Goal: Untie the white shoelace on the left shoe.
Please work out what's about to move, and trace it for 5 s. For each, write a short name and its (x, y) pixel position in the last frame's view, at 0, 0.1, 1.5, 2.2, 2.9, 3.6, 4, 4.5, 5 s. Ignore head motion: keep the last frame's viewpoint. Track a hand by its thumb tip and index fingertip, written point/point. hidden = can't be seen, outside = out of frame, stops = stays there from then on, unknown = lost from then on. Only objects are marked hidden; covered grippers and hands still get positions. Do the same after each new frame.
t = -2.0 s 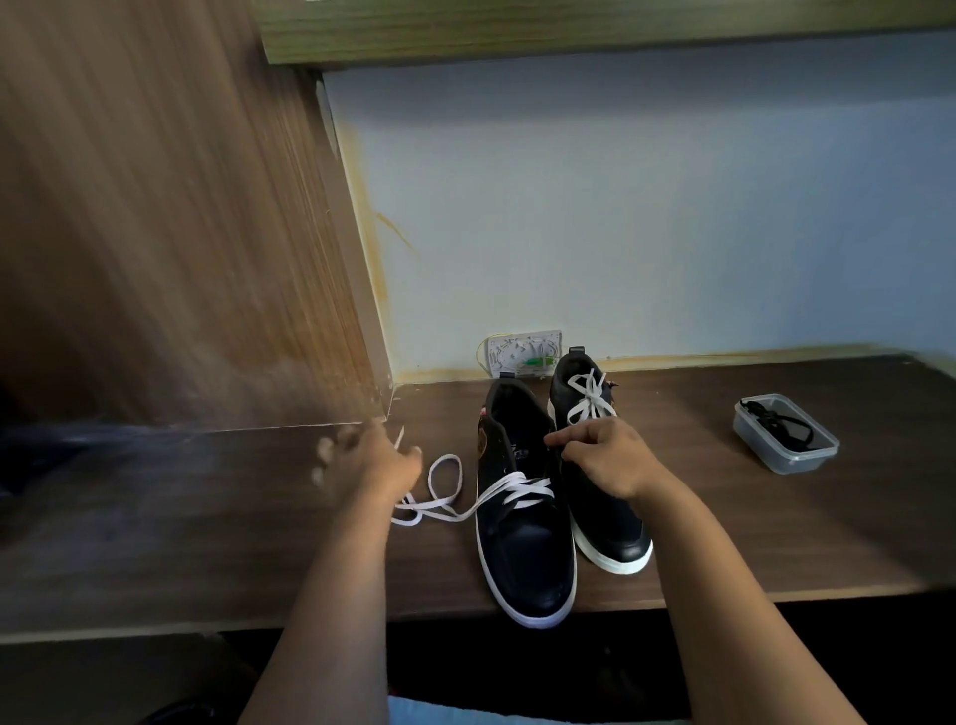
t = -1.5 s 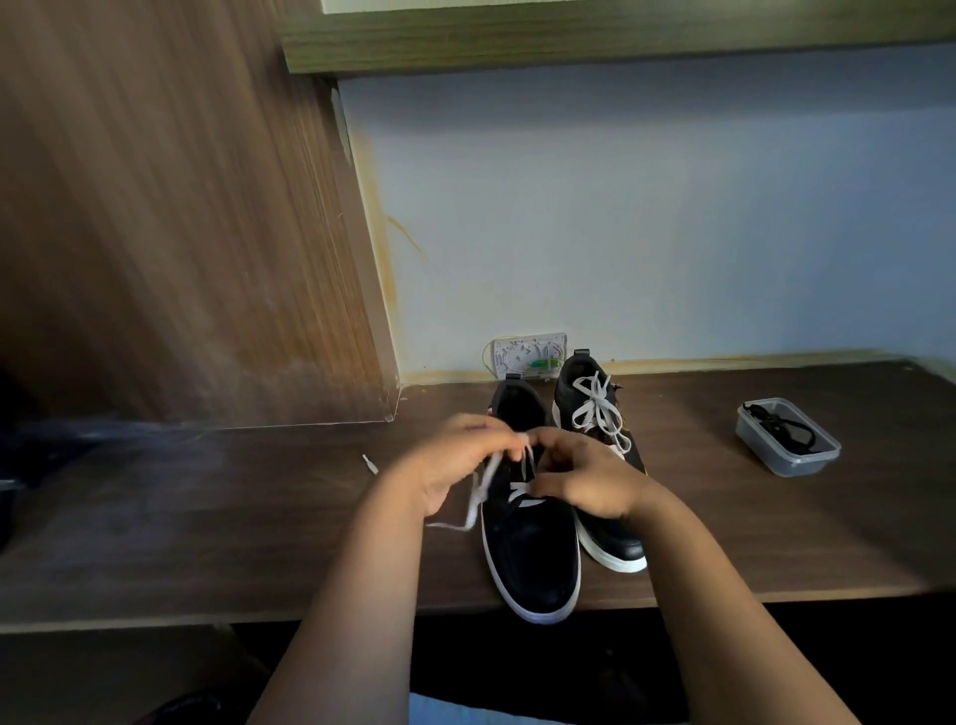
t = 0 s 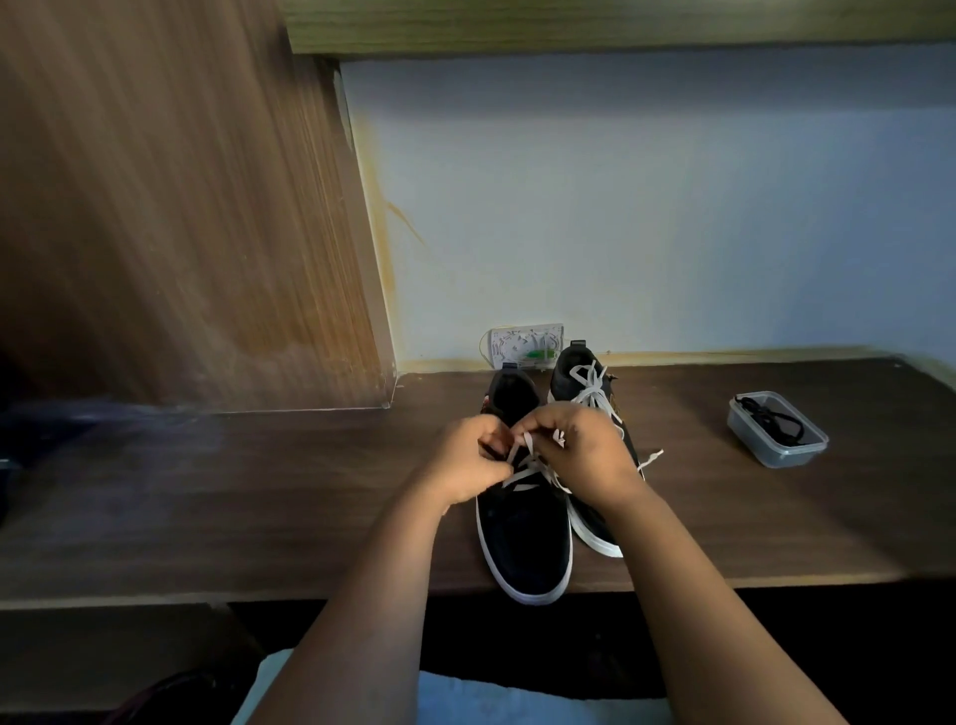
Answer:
white shoelace: (530, 465) (530, 464) (534, 438) (502, 491) (466, 452) (453, 498) (477, 499) (494, 498) (523, 488)
left hand: (511, 469)/(516, 451) (521, 467)/(515, 468) (481, 398)/(499, 402) (505, 476)/(509, 446) (344, 361)/(354, 359) (524, 476)/(517, 464) (525, 436)/(538, 462) (544, 464)/(543, 465) (545, 444)/(554, 430)
right hand: (536, 439)/(510, 436) (538, 433)/(515, 429) (543, 375)/(538, 378) (530, 465)/(540, 448) (561, 441)/(546, 439) (539, 464)/(527, 463) (543, 475)/(537, 455) (536, 443)/(525, 437) (545, 406)/(543, 413)

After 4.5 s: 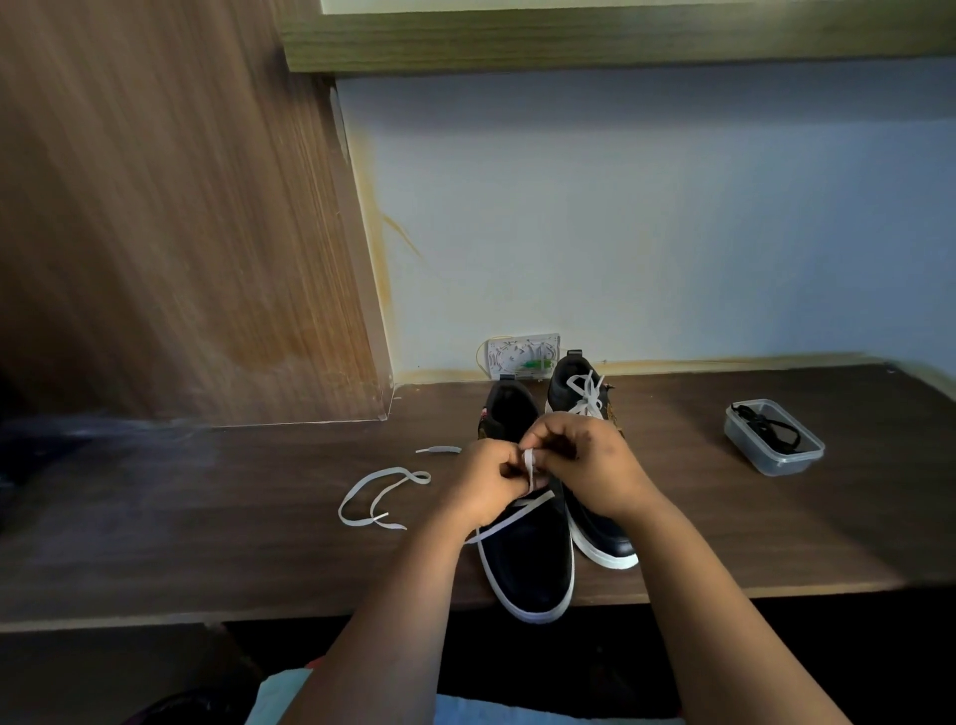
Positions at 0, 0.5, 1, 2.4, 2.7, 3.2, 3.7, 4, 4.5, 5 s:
white shoelace: (493, 511) (523, 501) (522, 472) (496, 482) (533, 516) (518, 523) (518, 519) (524, 511) (532, 492) (539, 510)
left hand: (543, 476)/(541, 477) (544, 456)/(552, 441) (498, 391)/(501, 372) (421, 463)/(411, 502) (454, 468)/(421, 470) (484, 479)/(482, 479) stops
right hand: (534, 455)/(523, 449) (543, 418)/(541, 425) (535, 439)/(541, 447) (642, 371)/(630, 427) (710, 365)/(696, 396) (502, 507)/(505, 489) (513, 463)/(524, 459) (543, 425)/(543, 447) (564, 410)/(562, 409) (513, 445)/(513, 447)

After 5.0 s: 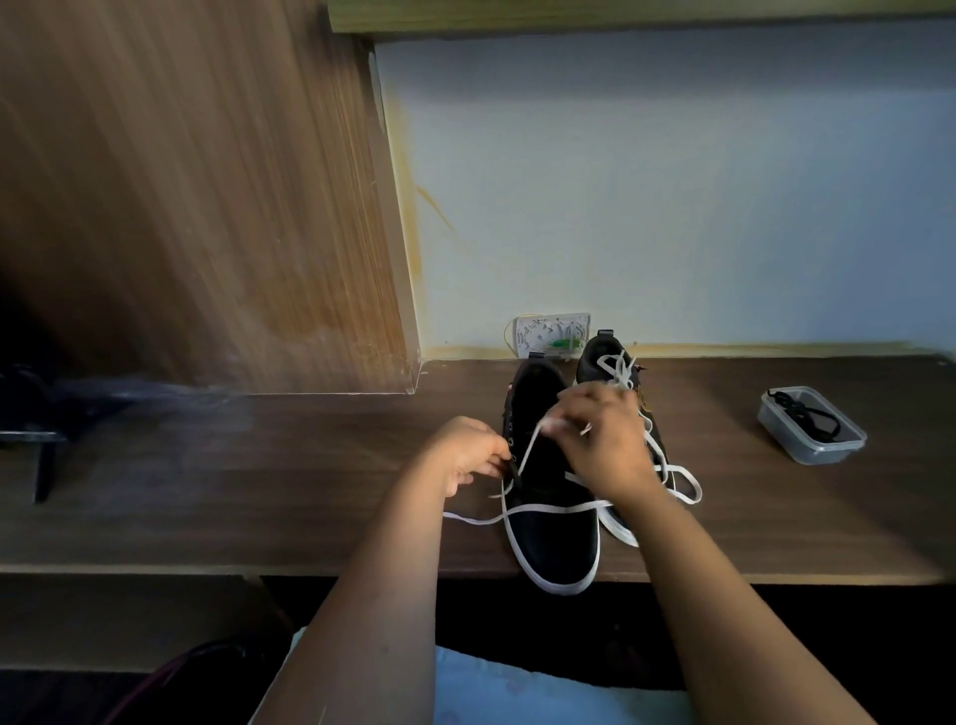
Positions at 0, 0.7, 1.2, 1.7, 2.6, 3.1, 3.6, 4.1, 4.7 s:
white shoelace: (568, 486) (526, 479) (527, 502) (532, 489) (519, 472) (530, 441) (469, 482) (500, 453) (481, 475)
left hand: (508, 458)/(509, 453) (448, 373)/(432, 377) (555, 470)/(557, 401) (484, 415)/(466, 409) (467, 396)/(463, 397) (477, 369)/(492, 369) (581, 448)/(582, 450) (433, 368)/(444, 364) (559, 423)/(553, 427)
right hand: (544, 421)/(544, 422) (587, 482)/(602, 468) (588, 472)/(585, 457) (576, 430)/(591, 427) (607, 442)/(610, 422) stops

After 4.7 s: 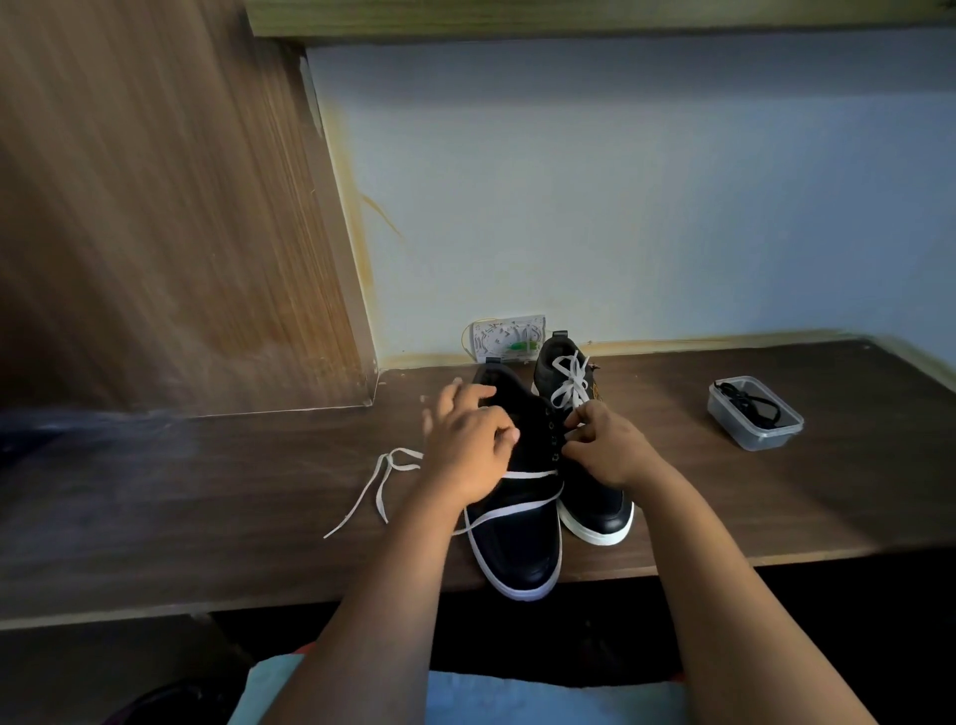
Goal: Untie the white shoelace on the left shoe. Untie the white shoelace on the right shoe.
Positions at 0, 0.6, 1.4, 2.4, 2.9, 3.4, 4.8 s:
black sneaker with white sole: (514, 483) (512, 484) (512, 484) (506, 463) (502, 463) (504, 457) (509, 466)
black sneaker with white sole: (584, 444) (584, 444) (584, 444) (584, 444) (575, 443) (583, 469) (586, 471)
white shoelace: (441, 486) (451, 468) (432, 503) (333, 490) (322, 506) stops
white shoelace: (572, 383) (572, 383) (572, 383) (572, 383) (572, 383) (572, 383) (572, 434)
left hand: (515, 427)/(510, 432) (435, 393)/(433, 391) (447, 495)/(406, 437) (368, 486)/(312, 440) (547, 528)/(501, 447) (555, 523)/(505, 481) (493, 373)/(495, 369)
right hand: (567, 446)/(567, 427) (567, 447)/(566, 427) (563, 446)/(561, 421) (394, 466)/(389, 419) (568, 502)/(615, 442) (585, 538)/(617, 475) (593, 450)/(614, 464)

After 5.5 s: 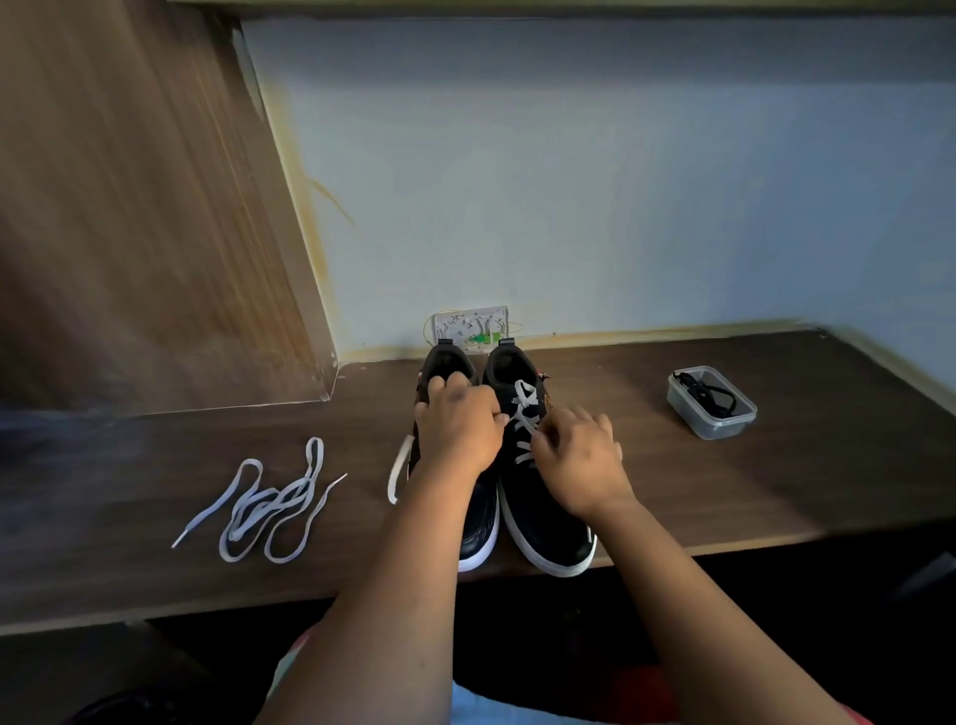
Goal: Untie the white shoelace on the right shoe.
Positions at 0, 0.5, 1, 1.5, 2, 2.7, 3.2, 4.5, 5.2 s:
black sneaker with white sole: (536, 463) (536, 463) (536, 463) (543, 465) (540, 464) (542, 464) (542, 463) (555, 479) (555, 480)
white shoelace: (524, 419) (536, 430) (530, 443) (526, 445) (539, 411) (536, 434) (527, 427) (550, 436) (550, 444)
left hand: (505, 408)/(493, 406) (515, 415)/(501, 417) (526, 458)/(529, 473) (512, 398)/(520, 386) (499, 388)/(511, 389) (514, 410)/(497, 442) (455, 417)/(454, 418) (508, 399)/(504, 427) (508, 398)/(503, 419)
right hand: (537, 431)/(544, 443) (588, 419)/(602, 436) (568, 419)/(552, 411) (536, 410)/(531, 402) (632, 329)/(627, 350) (584, 375)/(591, 388) (531, 401)/(526, 383) (574, 408)/(565, 400) (564, 378)/(554, 391)

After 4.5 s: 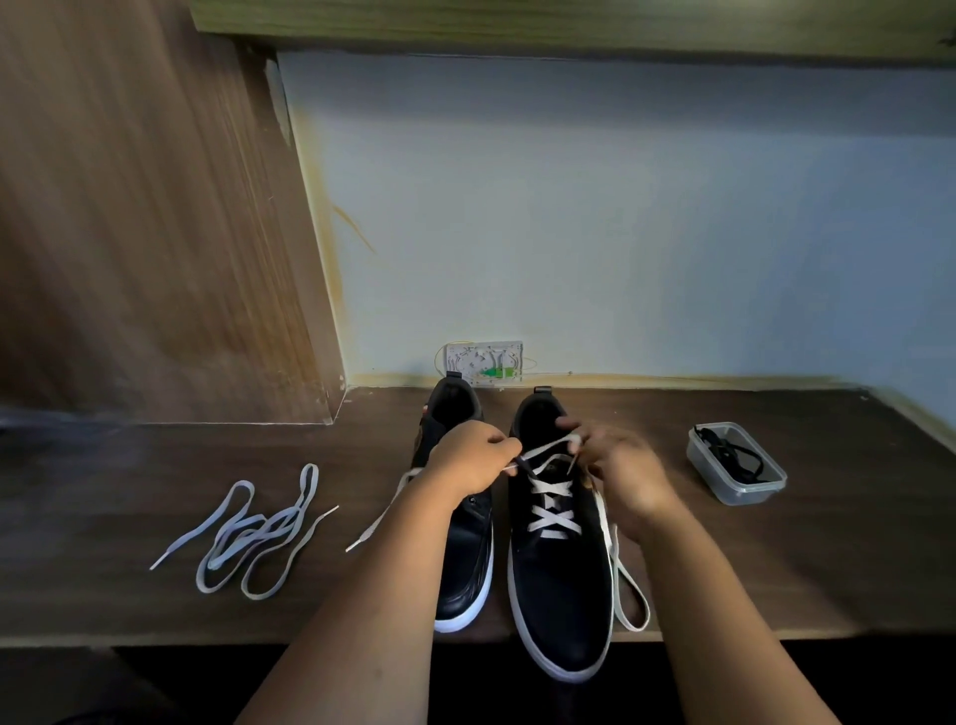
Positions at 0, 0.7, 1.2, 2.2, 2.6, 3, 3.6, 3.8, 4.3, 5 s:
white shoelace: (553, 490) (553, 498) (558, 490) (557, 505) (547, 485) (561, 502) (554, 508) (553, 510) (532, 556) (559, 513)
left hand: (512, 443)/(506, 473) (512, 443)/(505, 465) (513, 443)/(513, 470) (558, 456)/(555, 443) (473, 389)/(481, 395) (577, 464)/(572, 463) (559, 452)/(522, 459) (552, 471)/(543, 493) (596, 560)/(592, 588) (540, 469)/(545, 480)
right hand: (582, 461)/(571, 454) (573, 427)/(561, 440) (644, 400)/(642, 409) (598, 447)/(568, 442) (590, 454)/(583, 452) (591, 460)/(583, 451) (594, 459)/(567, 454) (577, 466)/(554, 476) (587, 527)/(570, 492) (635, 410)/(625, 392)

